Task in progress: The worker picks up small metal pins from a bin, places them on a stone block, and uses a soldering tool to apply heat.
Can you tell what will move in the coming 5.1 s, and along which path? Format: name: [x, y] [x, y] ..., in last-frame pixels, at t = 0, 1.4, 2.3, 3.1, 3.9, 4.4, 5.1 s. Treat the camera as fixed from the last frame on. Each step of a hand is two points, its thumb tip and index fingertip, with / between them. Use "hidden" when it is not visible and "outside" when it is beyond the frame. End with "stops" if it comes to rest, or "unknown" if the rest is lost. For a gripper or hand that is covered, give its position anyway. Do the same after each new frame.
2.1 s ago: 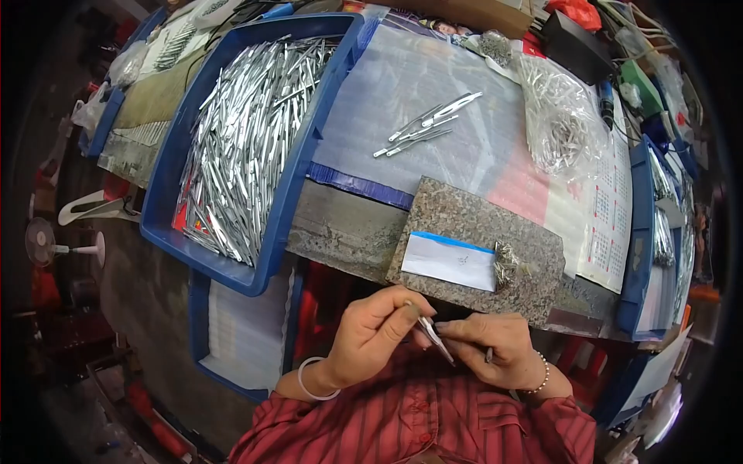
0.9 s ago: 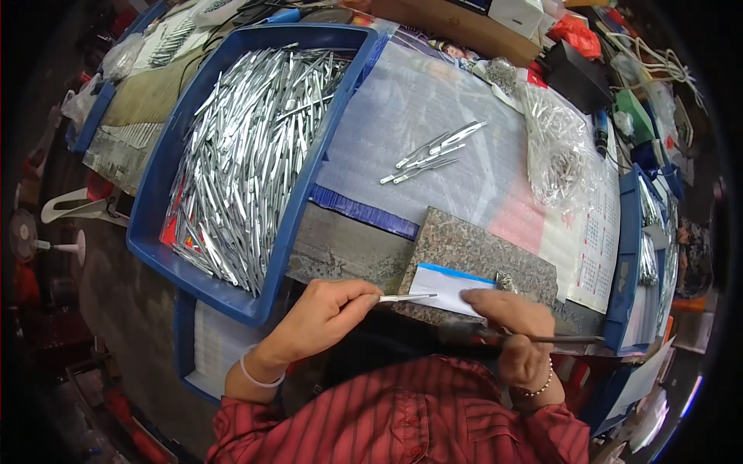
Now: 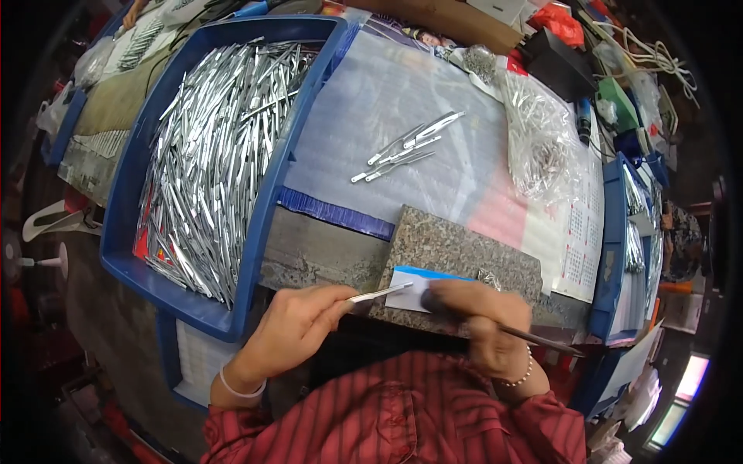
small hammer with thin metal handle: [493, 325] [494, 322] [539, 339] [501, 329] [461, 343] [418, 344] [399, 364]
slim silver metal handle: [371, 296] [402, 297] [425, 302] [420, 345] [386, 360] [231, 319] hidden
left hand: [347, 308]/[351, 296] [382, 301]/[385, 289] [372, 307]/[377, 301] [372, 353]/[373, 351] [357, 370]/[357, 360] [222, 338]/[225, 339] [200, 318]/[197, 316]
right hand: [457, 322]/[445, 297] [456, 308]/[446, 300] [537, 326]/[503, 318] [463, 343]/[459, 335] [420, 356]/[417, 350] [386, 360]/[381, 352] [385, 375]/[380, 365]

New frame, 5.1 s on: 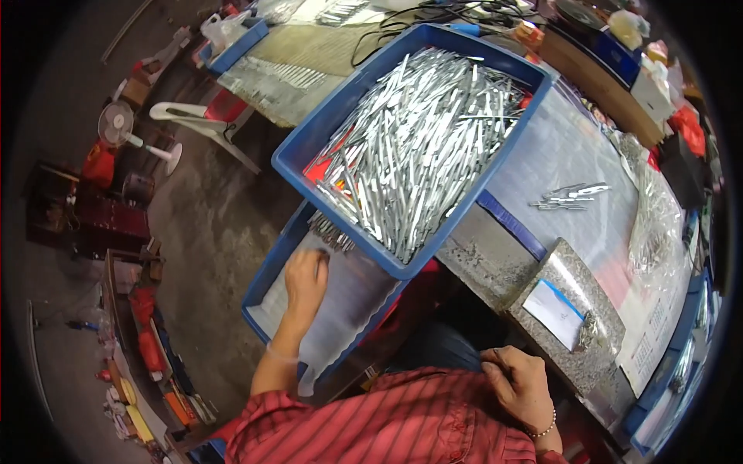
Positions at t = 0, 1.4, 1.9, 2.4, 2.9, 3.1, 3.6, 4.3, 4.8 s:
small hammer with thin metal handle: [502, 362] outside [639, 316] [640, 237] [680, 247] [687, 259] [659, 340] [563, 396] [553, 397]
slim silver metal handle: hidden hidden [507, 340] [491, 359] [508, 354] [507, 362] [530, 363] stops
short shiny metal insert: hidden hidden hidden hidden hidden hidden [620, 316] [540, 357] [536, 355]
left hand: [327, 261]/[326, 257] [532, 256]/[526, 256] [497, 343]/[504, 331] [486, 353]/[489, 345] [505, 349]/[514, 342] [506, 350]/[513, 341] [528, 344]/[536, 342] [529, 327]/[541, 333] [528, 328]/[541, 334]

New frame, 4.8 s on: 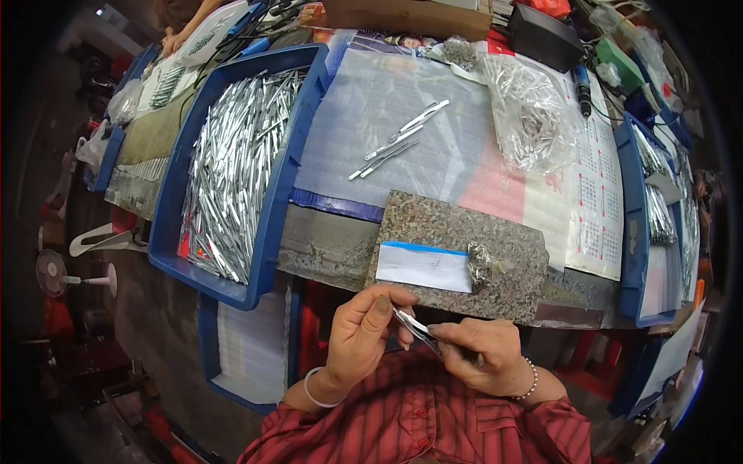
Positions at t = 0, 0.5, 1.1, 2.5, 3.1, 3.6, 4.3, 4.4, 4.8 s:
small hammer with thin metal handle: [467, 353] [438, 385] [515, 317] [511, 344] [434, 288] [529, 318] [501, 289] [486, 295] [471, 310]
slim silver metal handle: [417, 331] [409, 329] [382, 283] [423, 272] [388, 268] [418, 273] [410, 319] [407, 322] [394, 332]
left hand: [379, 302]/[409, 297] [388, 308]/[407, 310] [356, 290]/[359, 294] [393, 285]/[404, 267] [373, 280]/[373, 275] [379, 277]/[376, 272] [360, 325]/[357, 322] [362, 331]/[358, 328] [359, 341]/[356, 334]
right hand: [442, 349]/[434, 328] [430, 358]/[422, 339] [453, 323]/[447, 277] [457, 319]/[456, 291] [386, 288]/[396, 270] [494, 303]/[482, 271] [474, 305]/[458, 293] [450, 316]/[442, 306] [429, 326]/[428, 320]

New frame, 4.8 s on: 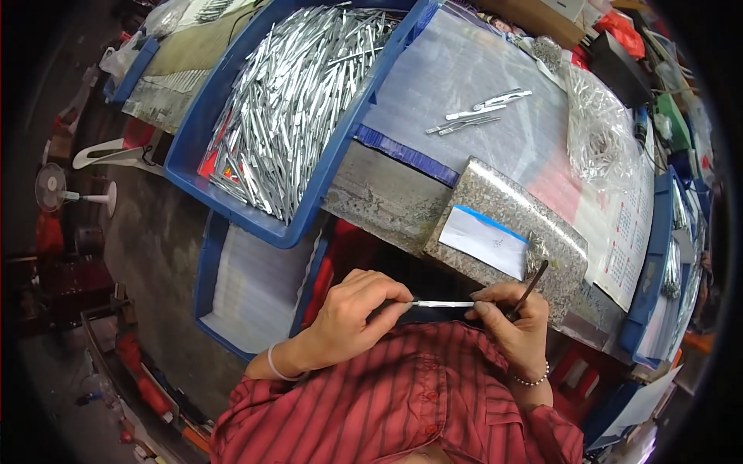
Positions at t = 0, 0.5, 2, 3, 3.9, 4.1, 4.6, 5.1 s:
small hammer with thin metal handle: [522, 298] [509, 295] [432, 333] [520, 322] [548, 312] [566, 293] [578, 209] [576, 152]
slim silver metal handle: hidden hidden hidden hidden [526, 297] [541, 283] [502, 303] [467, 310]
left hand: [402, 307]/[403, 298] [392, 300]/[399, 291] [409, 254]/[418, 239] [490, 142]/[477, 136] [484, 126]/[470, 122] [507, 139]/[504, 125] [496, 278]/[509, 274] [460, 293]/[472, 287]
right hand: [478, 305]/[477, 299] [464, 305]/[463, 297] [430, 341]/[429, 324] [502, 324]/[503, 308] [510, 313]/[505, 304] [528, 299]/[520, 293] [556, 270]/[558, 259] [599, 167]/[597, 166]

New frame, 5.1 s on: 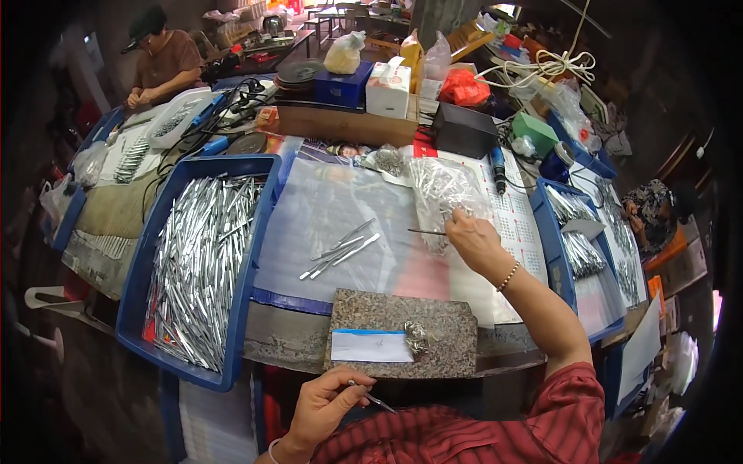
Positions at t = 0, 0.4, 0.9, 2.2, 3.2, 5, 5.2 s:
small hammer with thin metal handle: [435, 232] [480, 333] [450, 377] [396, 445] [402, 359] [386, 364] [407, 344]
slim silver metal handle: [373, 398] [393, 394] [390, 387] [375, 402] [334, 357] [343, 349] [354, 351]
short shiny metal insert: hidden [434, 325] [399, 386] hidden hidden hidden hidden
left hand: [361, 389]/[370, 381] [379, 372]/[390, 361] [379, 380]/[387, 373] [355, 400]/[362, 395] [312, 364]/[315, 364] [333, 359]/[333, 350] [332, 356]/[332, 350]
right hand: [460, 233]/[459, 233] [453, 331]/[452, 326] [415, 394]/[409, 384] [397, 409]/[383, 401] [394, 380]/[375, 339] [354, 367]/[352, 348] [379, 345]/[377, 335]

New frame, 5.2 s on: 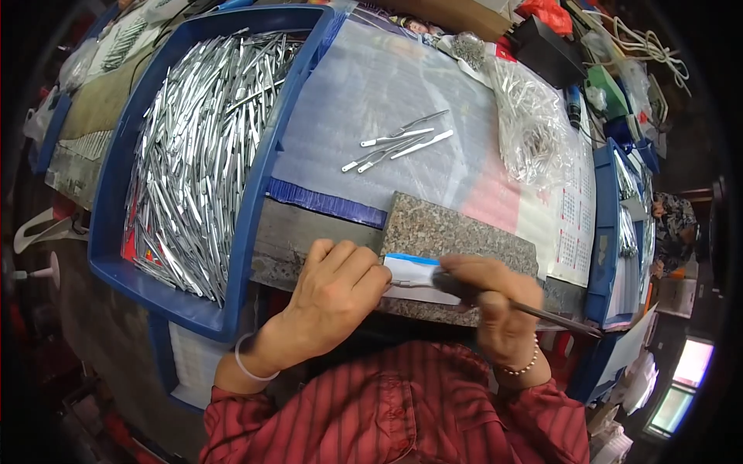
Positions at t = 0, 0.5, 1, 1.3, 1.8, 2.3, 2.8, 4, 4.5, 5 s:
small hammer with thin metal handle: [505, 304] [539, 320] [499, 308] [492, 316] [470, 323] [433, 329] [399, 353] [461, 360] [553, 303] [574, 179]
slim silver metal handle: [409, 284] [422, 282] [419, 338] [412, 342] [396, 341] [270, 327] hidden hidden hidden hidden
slim silver metal handle: hidden hidden hidden hidden hidden hidden hidden [404, 105] [470, 350] [428, 357]
left hand: [377, 287]/[380, 280] [370, 288]/[374, 284] [368, 345]/[372, 345] [366, 349]/[373, 344] [359, 347]/[364, 337] [251, 347]/[255, 343] [177, 287]/[171, 282] [396, 109]/[380, 105] [466, 361]/[477, 344] [422, 368]/[417, 350]
right hand: [472, 299]/[458, 277] [522, 309]/[499, 296] [458, 329]/[450, 319] [448, 335]/[442, 324] [430, 335]/[423, 326] [398, 346]/[394, 337] [378, 364]/[374, 352] [450, 370]/[445, 354] [509, 328]/[507, 320] [552, 199]/[553, 193]

